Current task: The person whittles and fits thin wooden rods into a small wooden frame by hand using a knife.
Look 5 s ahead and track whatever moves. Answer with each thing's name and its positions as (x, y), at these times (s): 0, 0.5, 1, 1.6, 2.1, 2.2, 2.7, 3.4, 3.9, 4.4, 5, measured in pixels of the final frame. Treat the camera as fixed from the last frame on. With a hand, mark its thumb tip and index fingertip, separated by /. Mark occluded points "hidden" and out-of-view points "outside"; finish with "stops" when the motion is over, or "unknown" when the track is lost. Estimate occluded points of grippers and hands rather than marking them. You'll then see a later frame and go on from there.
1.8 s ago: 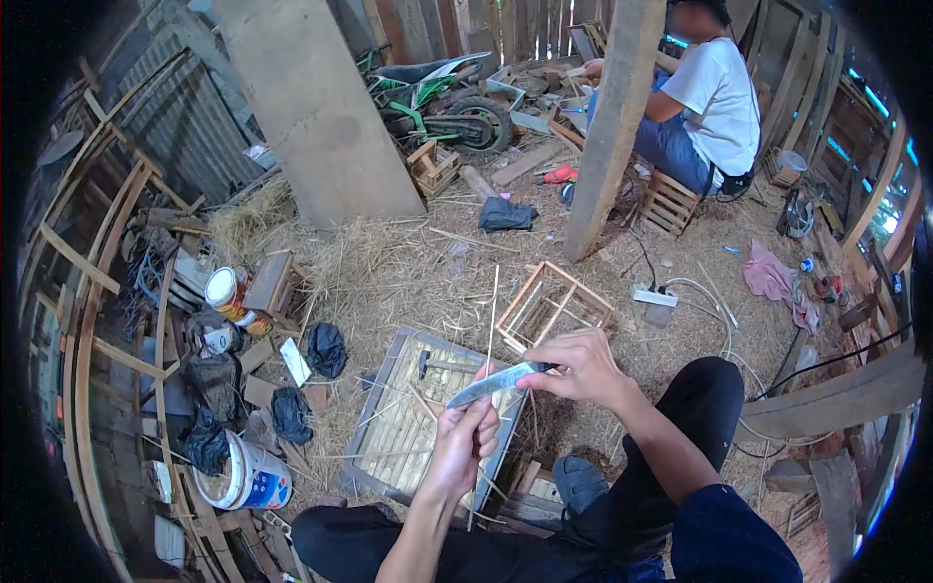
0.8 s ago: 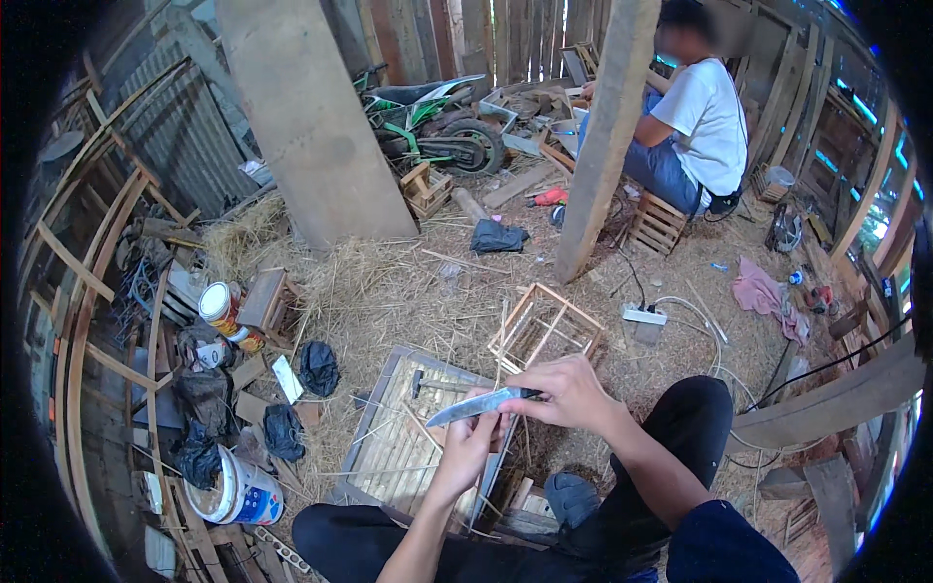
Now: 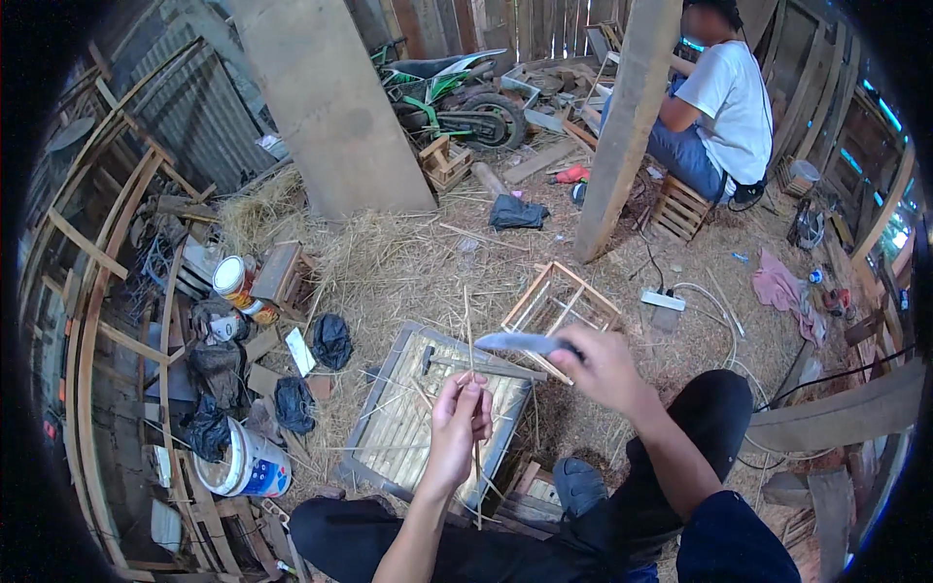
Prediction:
knife with black handle: (531, 343) (492, 404) (504, 356) (480, 394) (466, 388) (468, 388) (489, 391) (496, 364) (501, 363) (510, 367) (480, 391)
thin wooden rod: (474, 396) (495, 425) (485, 410) (460, 413) (475, 405) (477, 402) (491, 407) (489, 412) (495, 416) (450, 428) (473, 432)
left hand: (476, 382)/(485, 382) (500, 403)/(504, 391) (488, 419)/(499, 423) (456, 394)/(471, 396) (475, 395)/(484, 406) (476, 394)/(486, 407) (490, 404)/(501, 414) (484, 408)/(496, 416) (487, 422)/(495, 426) (449, 418)/(463, 415) (473, 403)/(486, 399)
right hand: (551, 351)/(558, 338) (508, 413)/(519, 388) (525, 359)/(536, 344) (497, 400)/(512, 380) (482, 398)/(494, 379) (482, 400)/(496, 380) (499, 400)/(521, 377) (508, 375)/(535, 363) (513, 372)/(538, 352) (523, 378)/(541, 365) (496, 403)/(514, 383)

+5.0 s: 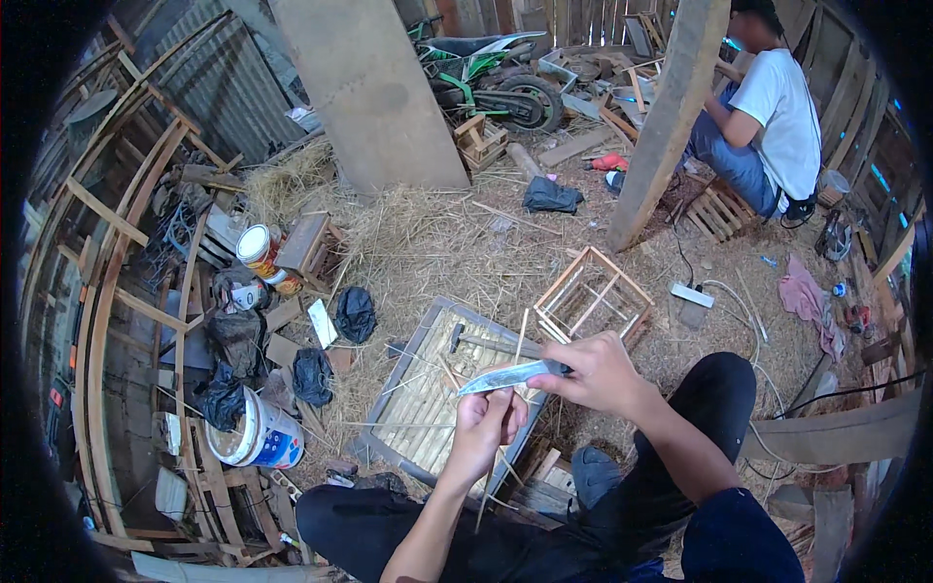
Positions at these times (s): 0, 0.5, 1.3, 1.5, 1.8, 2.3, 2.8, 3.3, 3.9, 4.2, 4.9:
knife with black handle: (515, 373) (515, 377) (602, 256) (564, 307) (487, 370) (492, 391) (526, 345) (508, 385) (547, 334) (502, 375) (560, 301)
thin wooden rod: (504, 415) (522, 409) (522, 420) (466, 407) (476, 420) (486, 432) (477, 426) (502, 426) (490, 421) (503, 415) (482, 425)
left hand: (508, 385)/(520, 381) (528, 377)/(530, 366) (511, 406)/(517, 416) (465, 388)/(479, 399) (471, 381)/(486, 392) (487, 399)/(499, 410) (468, 371)/(483, 381) (508, 382)/(515, 395) (485, 372)/(494, 386) (504, 369)/(513, 369) (477, 377)/(496, 384)
right hand: (530, 387)/(549, 367) (533, 387)/(549, 366) (588, 303)/(594, 291) (572, 319)/(580, 308) (505, 376)/(518, 361) (510, 392)/(520, 367) (538, 354)/(554, 345) (522, 391)/(529, 369) (560, 339)/(568, 326) (517, 383)/(523, 360) (581, 304)/(587, 295)

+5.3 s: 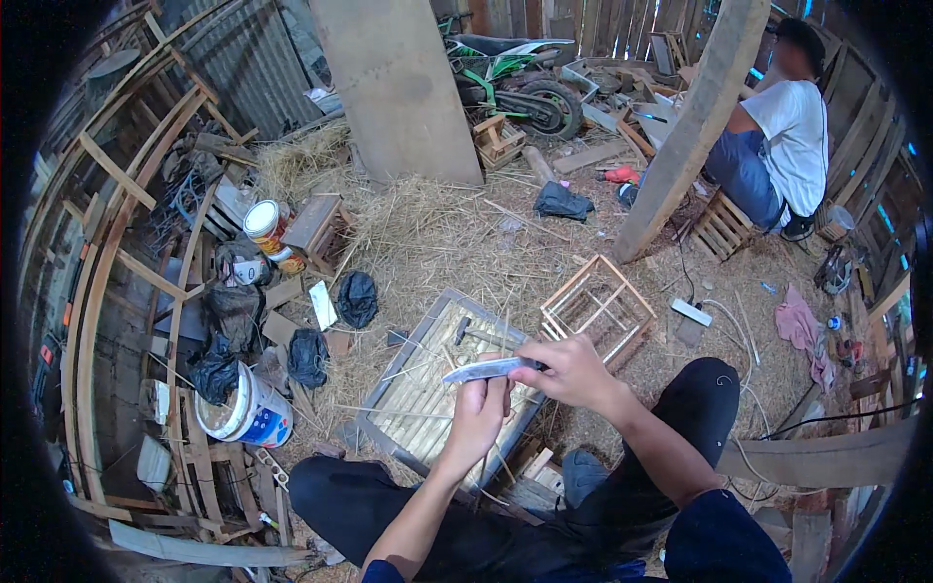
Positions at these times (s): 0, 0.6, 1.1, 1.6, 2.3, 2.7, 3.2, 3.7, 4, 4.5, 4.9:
knife with black handle: (499, 367) (606, 253) (499, 367) (511, 382) (533, 350) (498, 408) (583, 313) (501, 390) (542, 332) (517, 379) (634, 251)
thin wooden rod: (493, 412) (513, 420) (488, 418) (498, 419) (496, 433) (506, 433) (496, 431) (505, 417) (520, 411) (516, 408) (558, 415)
left hand: (500, 369)/(510, 372) (511, 392)/(521, 397) (492, 372)/(505, 377) (506, 387)/(515, 386) (495, 396)/(507, 396) (508, 407)/(517, 409) (499, 402)/(514, 406) (516, 397)/(523, 398) (521, 403)/(528, 404) (524, 384)/(529, 371) (545, 397)/(555, 395)
right hand: (513, 376)/(522, 360) (598, 271)/(599, 273) (511, 376)/(522, 366) (519, 392)/(528, 371) (539, 361)/(550, 354) (508, 417)/(527, 400) (588, 317)/(596, 318) (517, 395)/(531, 381) (549, 346)/(556, 336) (530, 392)/(549, 366) (628, 267)/(630, 271)

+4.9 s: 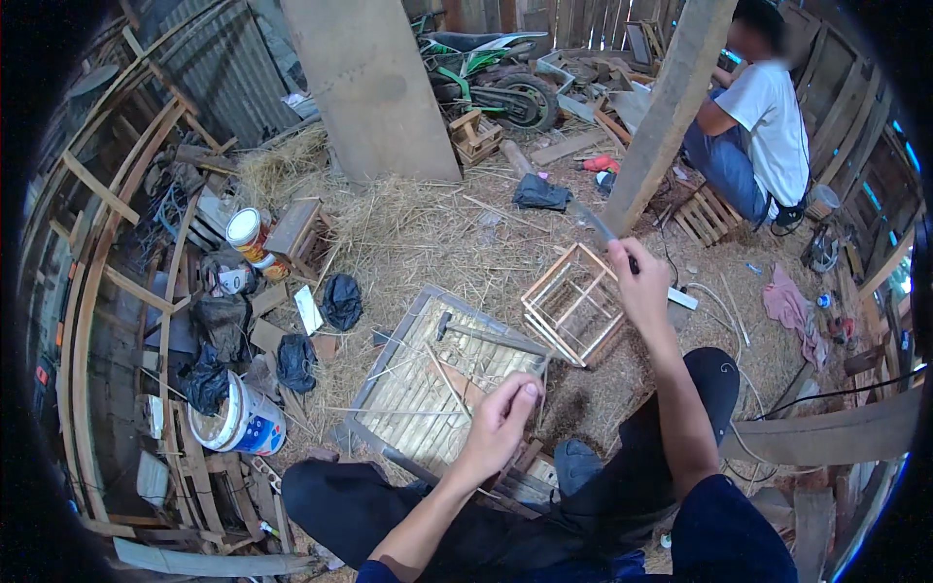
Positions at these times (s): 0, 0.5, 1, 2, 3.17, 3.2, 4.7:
knife with black handle: (608, 236) (489, 354) (501, 373) (475, 369) (491, 345) (481, 355) (485, 334)
thin wooden rod: (538, 405) (490, 381) (506, 391) (490, 382) (487, 371) (488, 371) (455, 387)
left hand: (524, 387)/(535, 384) (492, 356)/(502, 362) (507, 379)/(520, 385) (486, 367)/(493, 384) (479, 361)/(485, 371) (483, 359)/(488, 369) (453, 367)/(461, 385)
right hand: (603, 253)/(605, 257) (508, 358)/(515, 336) (527, 368)/(532, 349) (503, 378)/(510, 348) (523, 338)/(537, 321) (513, 352)/(526, 330) (511, 340)/(532, 324)

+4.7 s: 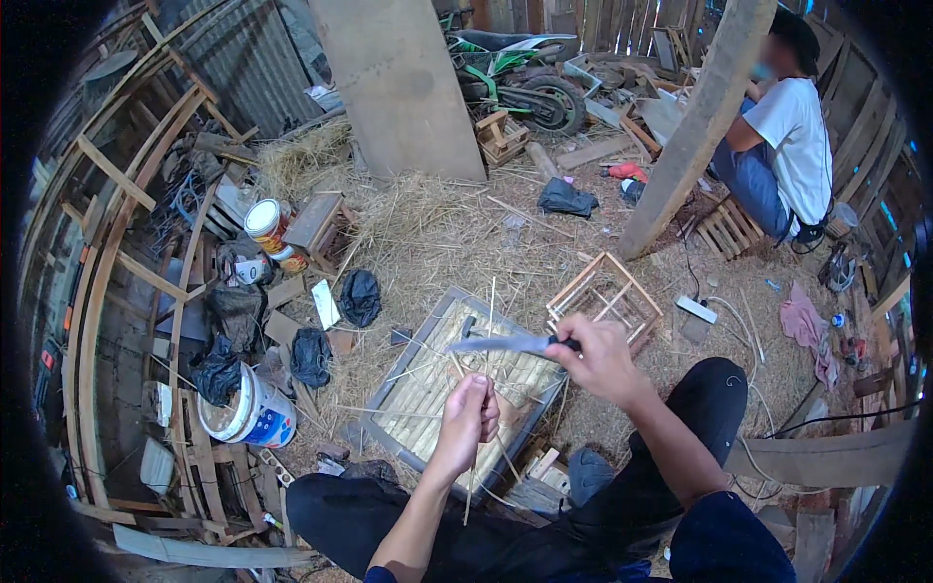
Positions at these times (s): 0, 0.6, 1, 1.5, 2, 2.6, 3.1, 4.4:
knife with black handle: (516, 344) (520, 385) (596, 284) (515, 378) (553, 286) (471, 414) (623, 277) (549, 366)
thin wooden rod: (483, 396) (514, 401) (529, 393) (510, 387) (516, 429) (483, 425) (508, 417) (550, 382)
left hand: (481, 376)/(488, 395) (515, 394)/(516, 404) (532, 389)/(530, 396) (512, 376)/(518, 376) (528, 411)/(535, 422) (479, 408)/(486, 417) (504, 397)/(512, 418) (552, 369)/(553, 395)
right hand: (542, 351)/(563, 336) (544, 391)/(565, 367) (614, 300)/(631, 298) (542, 379)/(559, 358) (567, 303)/(578, 297) (495, 420)/(501, 389) (607, 290)/(606, 294) (570, 372)/(575, 349)

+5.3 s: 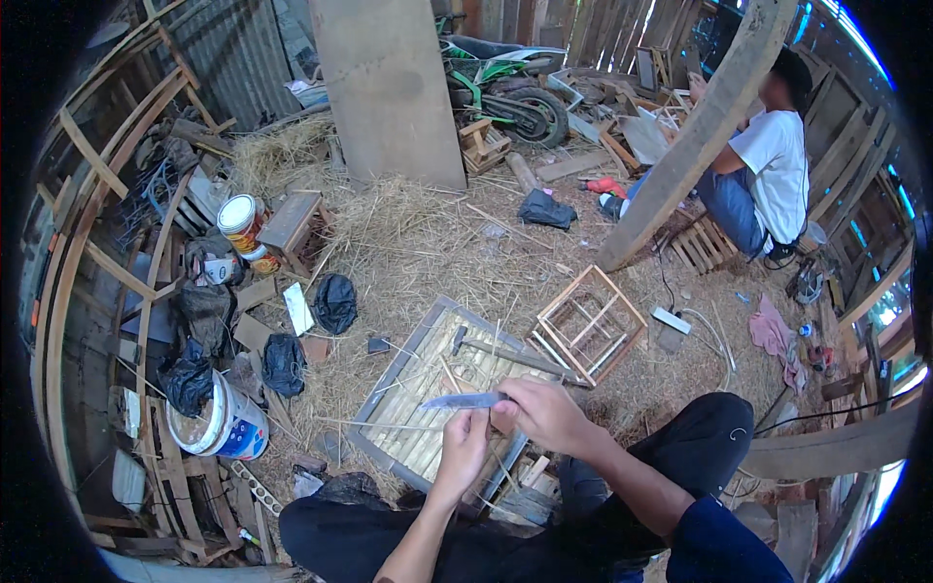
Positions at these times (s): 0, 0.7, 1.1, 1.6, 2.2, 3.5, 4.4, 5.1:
knife with black handle: (474, 399) (555, 294) (501, 401) (571, 318) (530, 412) (536, 397) (533, 392) (547, 383)
thin wooden rod: (488, 418) (480, 427) (508, 410) (540, 426) (539, 406) (543, 404) (532, 409) (529, 405)
left hand: (480, 402)/(490, 419) (489, 403)/(494, 429) (509, 396)/(515, 406) (545, 424)/(547, 436) (537, 398)/(544, 398) (542, 400)/(546, 394) (534, 404)/(538, 402) (531, 410)/(538, 411)
right hand: (495, 410)/(501, 396) (563, 312)/(564, 317) (518, 409)/(524, 391) (581, 332)/(581, 324) (547, 417)/(554, 391) (553, 405)/(564, 380) (551, 396)/(561, 371) (562, 387)/(576, 365)

